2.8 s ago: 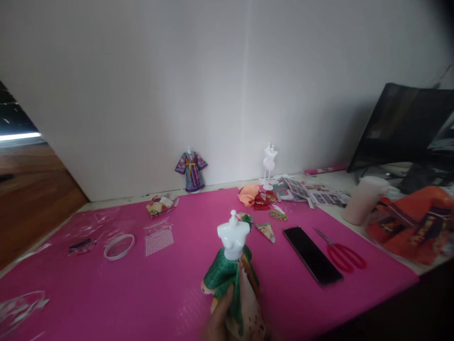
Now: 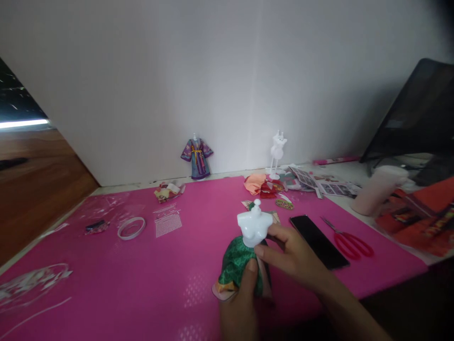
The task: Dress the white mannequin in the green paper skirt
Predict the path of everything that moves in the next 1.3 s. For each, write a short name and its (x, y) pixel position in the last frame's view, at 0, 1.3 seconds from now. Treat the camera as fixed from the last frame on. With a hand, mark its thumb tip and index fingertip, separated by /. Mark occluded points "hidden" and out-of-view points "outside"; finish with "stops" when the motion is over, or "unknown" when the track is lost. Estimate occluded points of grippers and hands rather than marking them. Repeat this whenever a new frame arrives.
left hand: (251, 258)/(253, 264) (264, 284)/(254, 272)
right hand: (256, 248)/(244, 237) (259, 261)/(259, 271)

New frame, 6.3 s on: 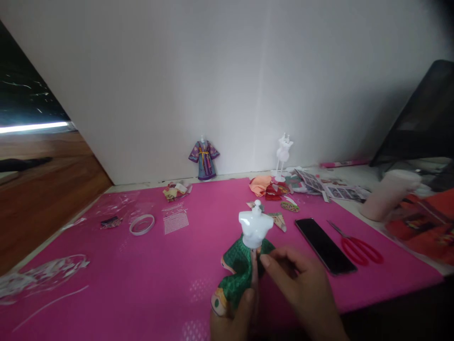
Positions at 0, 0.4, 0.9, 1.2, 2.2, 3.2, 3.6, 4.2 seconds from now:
white mannequin: (254, 236) (253, 235) (255, 232) (255, 234) (258, 235) (262, 235) (261, 237) (264, 235)
green paper skirt: (244, 271) (244, 268) (245, 264) (252, 275) (243, 265) (251, 271) (251, 271) (255, 270)
right hand: (262, 254)/(265, 266) (255, 243)/(250, 223) (256, 243)/(250, 237) (255, 244)/(251, 239) (256, 246)/(253, 235) (257, 247)/(255, 236) (263, 252)/(261, 232) (267, 269)/(271, 289)

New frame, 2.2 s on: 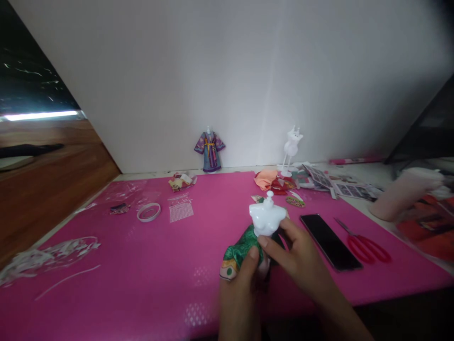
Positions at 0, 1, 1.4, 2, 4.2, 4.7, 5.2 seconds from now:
green paper skirt: (248, 255) (256, 260) (256, 261) (260, 260) (262, 263) (260, 264) (270, 256)
left hand: (255, 244)/(258, 245) (265, 262)/(264, 258) (268, 259)/(263, 253) (275, 270)/(271, 262) unknown
right hand: (261, 237)/(259, 227) (263, 238)/(261, 227) (269, 243)/(267, 224) (271, 260)/(275, 280) (274, 253)/(275, 272) (268, 254)/(270, 270) (325, 253)/(317, 249)

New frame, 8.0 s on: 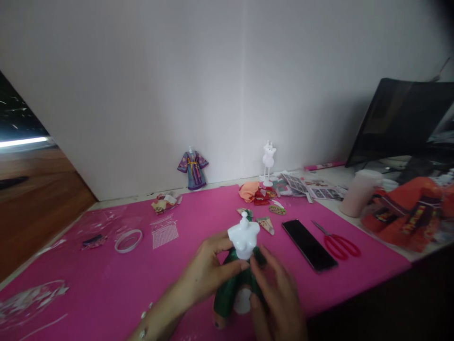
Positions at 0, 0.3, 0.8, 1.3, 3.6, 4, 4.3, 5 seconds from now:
white mannequin: (244, 246) (244, 245) (243, 243) (241, 243) (236, 242) (235, 243) (237, 244) (237, 248)
green paper skirt: (238, 281) (240, 280) (240, 277) (247, 273) (243, 279) (242, 280) (242, 280) (234, 285)
left hand: (248, 262)/(250, 261) (250, 262)/(249, 263) (250, 258)/(247, 261) (251, 263)/(249, 253) (245, 257)/(243, 257) (243, 258)/(243, 257) (246, 260)/(245, 255) (229, 269)/(233, 253)
right hand: (255, 292)/(252, 259) (258, 290)/(255, 258) (253, 288)/(253, 257) (279, 286)/(276, 284) (268, 302)/(258, 296) (268, 301)/(259, 294) (271, 310)/(262, 298) (256, 265)/(248, 254)

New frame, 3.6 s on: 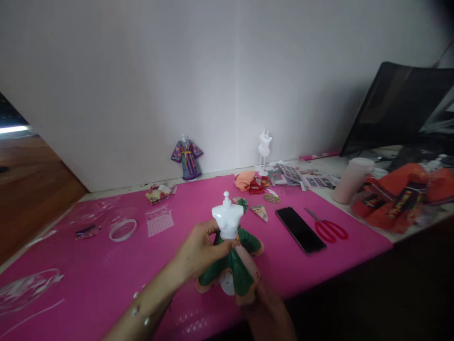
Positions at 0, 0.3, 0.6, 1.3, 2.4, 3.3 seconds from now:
green paper skirt: (235, 262) (234, 263) (234, 263) (225, 267) (231, 268) (229, 265)
left hand: (237, 241)/(235, 241) (235, 243)/(235, 242) (237, 244)/(237, 240) (221, 252)/(225, 238) (233, 249)/(230, 238) (230, 247)/(226, 240)
right hand: (259, 282)/(250, 276) (259, 280)/(251, 275) (262, 288)/(254, 279) (247, 249)/(240, 238) (242, 241)/(235, 236) (232, 245)/(227, 237)

